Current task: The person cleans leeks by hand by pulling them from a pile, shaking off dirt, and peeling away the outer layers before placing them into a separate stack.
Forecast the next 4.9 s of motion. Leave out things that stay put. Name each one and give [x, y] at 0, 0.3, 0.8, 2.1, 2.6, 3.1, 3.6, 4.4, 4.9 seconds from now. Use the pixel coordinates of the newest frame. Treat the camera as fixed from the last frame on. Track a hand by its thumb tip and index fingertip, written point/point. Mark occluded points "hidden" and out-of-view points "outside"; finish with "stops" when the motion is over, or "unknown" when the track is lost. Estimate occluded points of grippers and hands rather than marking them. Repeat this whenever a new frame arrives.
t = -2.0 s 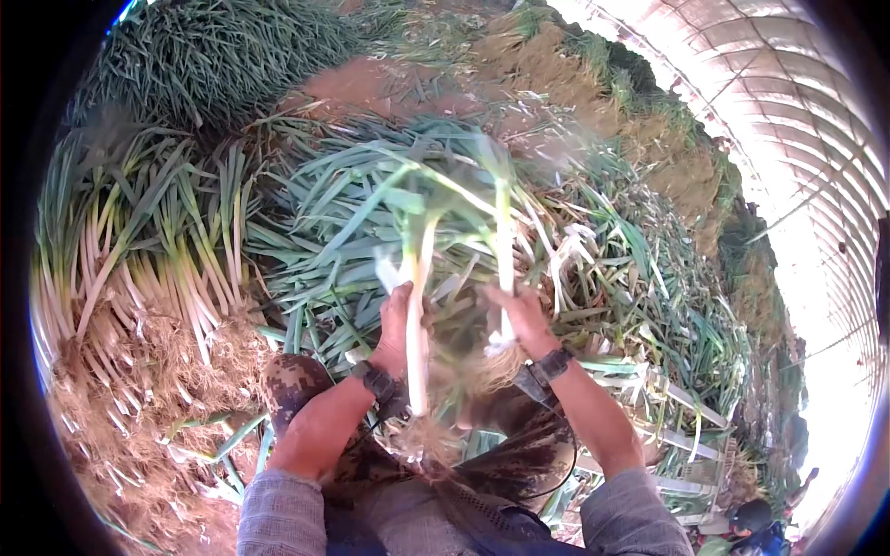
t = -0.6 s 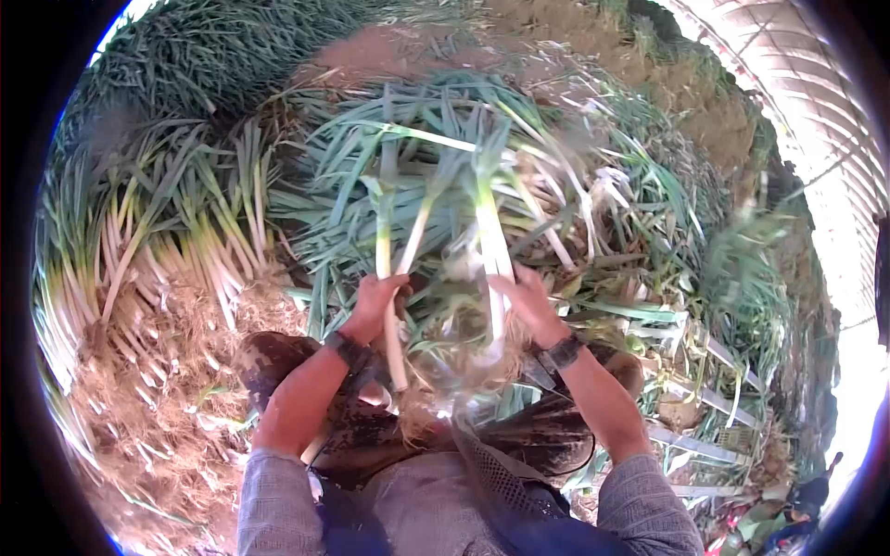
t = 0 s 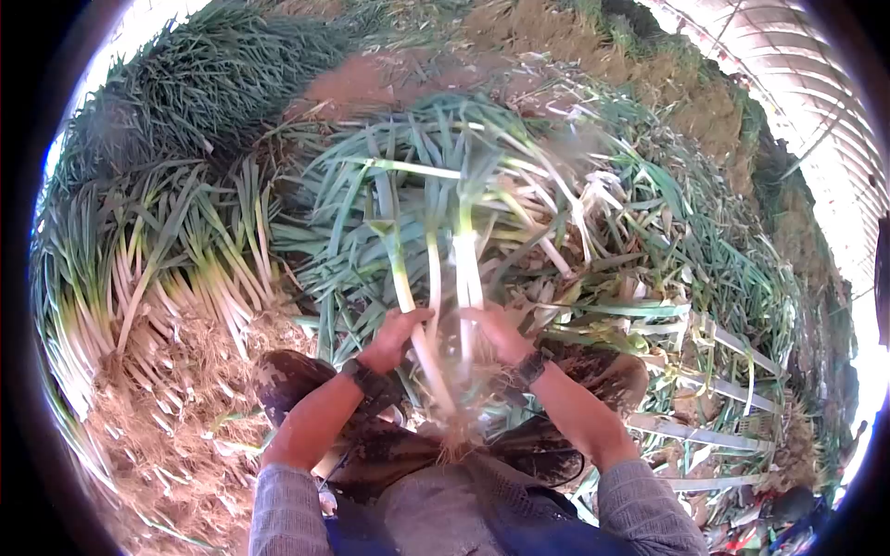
bunch of leeks: [409, 295] [411, 300] [436, 289] [419, 283] [421, 284] [385, 248] [386, 257] [374, 272] [376, 303]
leek with white stalk: [467, 264] [470, 282] [448, 290] hidden hidden hidden hidden hidden hidden
left hand: [428, 309]/[432, 312] [431, 304]/[429, 317] [433, 286]/[446, 289] [430, 307]/[434, 314] [435, 302]/[436, 307] [397, 243]/[399, 248] [407, 251]/[409, 246] [397, 276]/[399, 283] [416, 327]/[417, 329]
right hand: [464, 304]/[455, 300] [462, 325]/[458, 326] [454, 369]/[446, 351] [448, 306]/[449, 302] [463, 377]/[463, 363] [429, 411]/[435, 405] [449, 319]/[456, 285] [458, 432]/[467, 424] [409, 215]/[402, 203]

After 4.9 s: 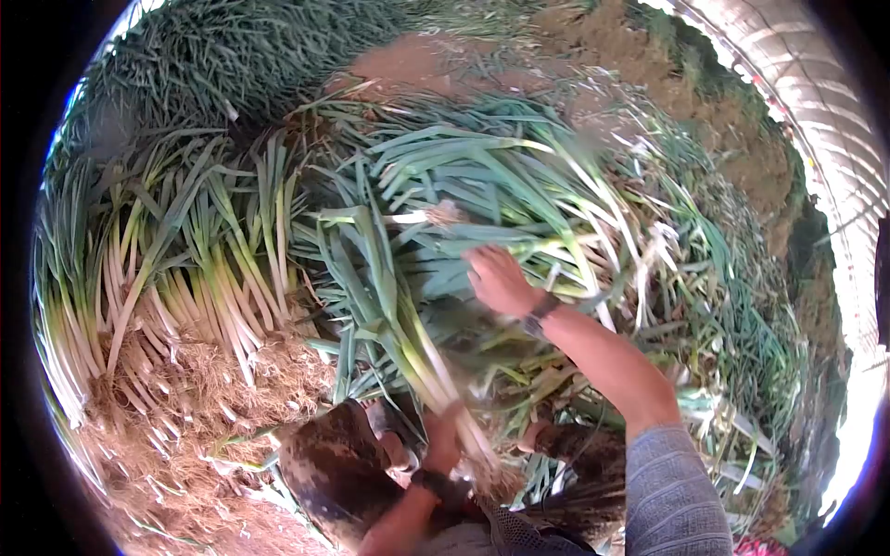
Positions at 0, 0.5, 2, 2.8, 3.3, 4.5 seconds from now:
bunch of leeks: [414, 359] [410, 351] [418, 366] [417, 367] [438, 388] [410, 495]
thin leek: [389, 218] [373, 236] hidden hidden hidden hidden
long leek: [567, 243] hidden [567, 256] [536, 277] [440, 327] hidden
left hand: [458, 396]/[457, 394] [453, 387]/[456, 390] [444, 389]/[447, 393] [445, 391]/[450, 395] [460, 407]/[467, 395] outside/[398, 537]
right hand: [473, 270]/[466, 252] [415, 248]/[422, 247] [604, 300]/[606, 291] [546, 338]/[551, 320] [476, 445]/[473, 404] [426, 473]/[394, 458]

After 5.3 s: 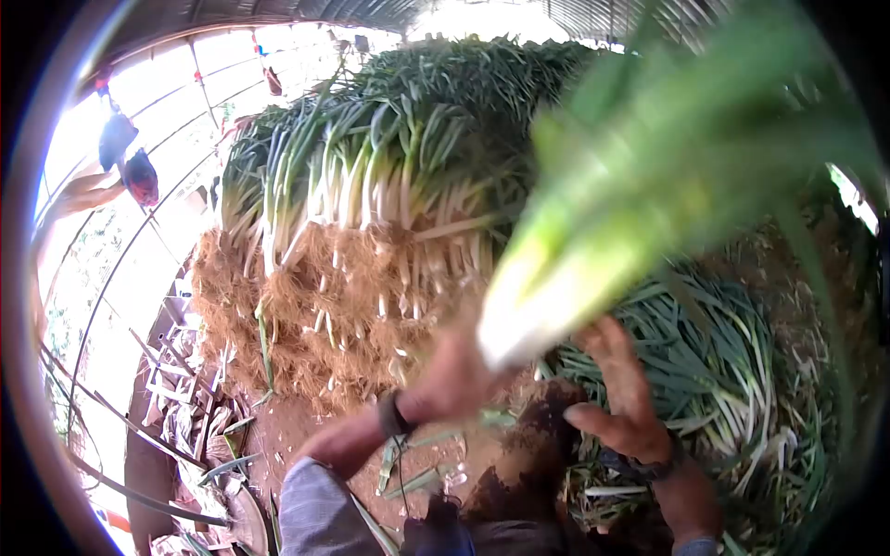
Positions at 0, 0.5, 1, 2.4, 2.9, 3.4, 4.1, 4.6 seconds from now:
bunch of leeks: [556, 278] [309, 186] hidden hidden hidden hidden hidden hidden
bunch of leeks: hidden hidden [741, 365] [728, 360] [727, 362] [742, 357] [739, 390] [790, 421]
left hand: [520, 365]/[507, 290] [369, 229]/[343, 214] [680, 351]/[681, 344] [680, 437]/[678, 433] [673, 449]/[668, 444] [662, 460]/[661, 455] [732, 426]/[732, 445] [788, 421]/[785, 430]
right hand: [579, 410]/[609, 315] [619, 410]/[629, 390] [693, 438]/[693, 439] [724, 430]/[740, 406] [717, 433]/[731, 418] [733, 438]/[737, 434] [762, 480]/[769, 468] [752, 515]/[775, 497]

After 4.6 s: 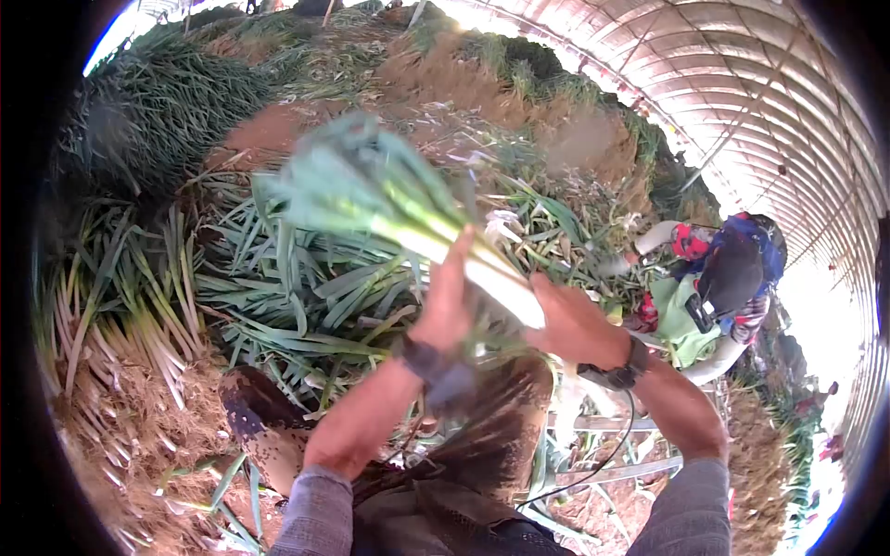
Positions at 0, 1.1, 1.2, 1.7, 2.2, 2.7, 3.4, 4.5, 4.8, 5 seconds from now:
bunch of leeks: [438, 243] [281, 305] [282, 305] [284, 309] [272, 311] [271, 313] [295, 297] [298, 319] [308, 323] [296, 325]
left hand: [464, 225]/[475, 230] [314, 302]/[320, 304] [315, 301]/[319, 303] [311, 309]/[316, 309] [299, 308]/[308, 310] [294, 304]/[305, 305] [302, 301]/[317, 301] [319, 335]/[332, 333] [319, 342]/[328, 342] [311, 348]/[319, 344]
right hand: [522, 326]/[532, 290] [473, 348]/[474, 321] [472, 341]/[472, 310] [394, 357]/[400, 348] [386, 396]/[400, 398] [396, 399]/[403, 399] [364, 384]/[357, 392] [389, 347]/[374, 351] [359, 354]/[344, 355] [351, 381]/[336, 366]

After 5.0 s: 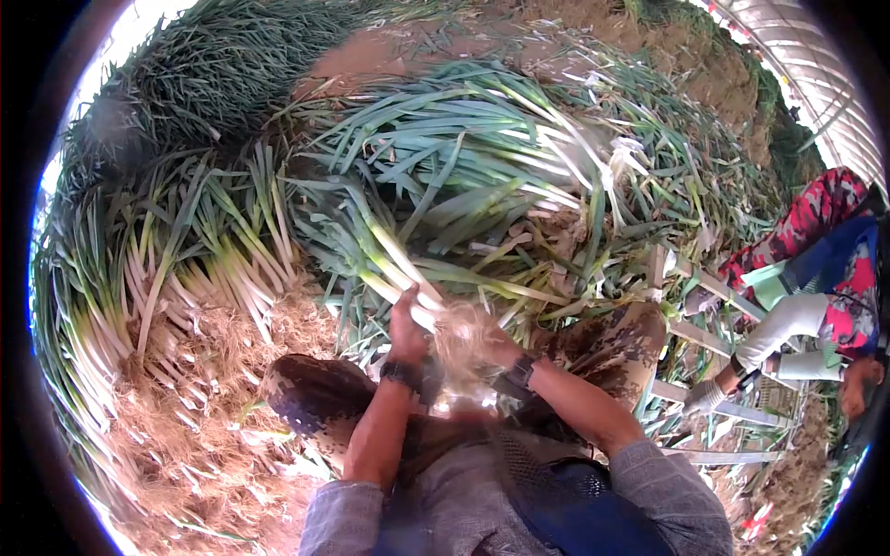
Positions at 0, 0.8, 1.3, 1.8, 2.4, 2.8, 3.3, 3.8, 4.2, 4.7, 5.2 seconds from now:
bunch of leeks: [395, 275] [395, 297] [481, 341] [53, 260] hidden hidden hidden hidden hidden hidden hidden
bunch of leeks: hidden hidden hidden hidden hidden hidden [521, 188] [508, 229] [526, 203] [680, 197] [391, 204]
left hand: [414, 284]/[423, 279] [422, 397]/[411, 364] [474, 453]/[454, 405] [120, 371]/[122, 343] [156, 340]/[134, 339] [373, 199]/[379, 195] [446, 239]/[451, 244] [466, 265]/[468, 264] [493, 272]/[493, 275] [536, 329]/[531, 324] [433, 209]/[434, 209]
right hand: [457, 324]/[441, 304] [421, 304]/[397, 310] [498, 321]/[455, 319] [163, 420]/[111, 317] [478, 259]/[475, 251] [589, 216]/[592, 209] [546, 206]/[550, 181] [523, 248]/[529, 242] [550, 223]/[545, 209] [730, 202]/[719, 177] [471, 277]/[459, 255]

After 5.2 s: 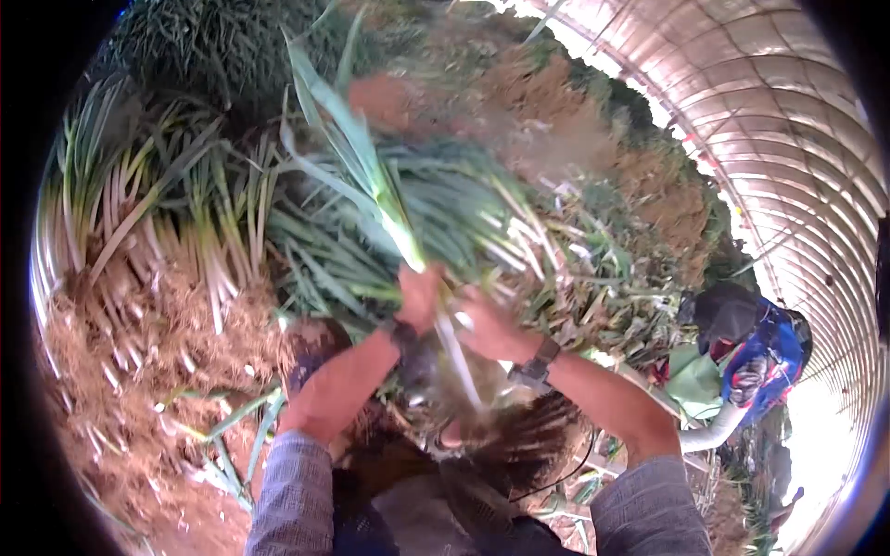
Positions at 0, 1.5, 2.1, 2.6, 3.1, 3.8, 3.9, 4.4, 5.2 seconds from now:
bunch of leeks: [406, 243] [351, 254] [378, 266] [372, 270] [364, 272] [383, 287] [377, 295] [378, 293] [392, 302]
pair of leeks: hidden hidden [487, 292] [459, 282] [439, 276] [459, 297] [458, 288] [473, 280] [442, 283]
left hand: [444, 259]/[435, 260] [365, 226]/[371, 231] [422, 262]/[413, 259] [419, 272]/[402, 271] [409, 273]/[394, 275] [405, 305]/[411, 292] [400, 305]/[400, 303] [400, 293]/[404, 305] [411, 289]/[411, 289]
right hand: [462, 323]/[456, 302] [466, 448]/[452, 445] [510, 304]/[506, 293] [466, 296]/[465, 287] [445, 288]/[446, 275] [463, 314]/[469, 306] [457, 300]/[462, 297] [461, 289]/[464, 290] [436, 291]/[432, 282]

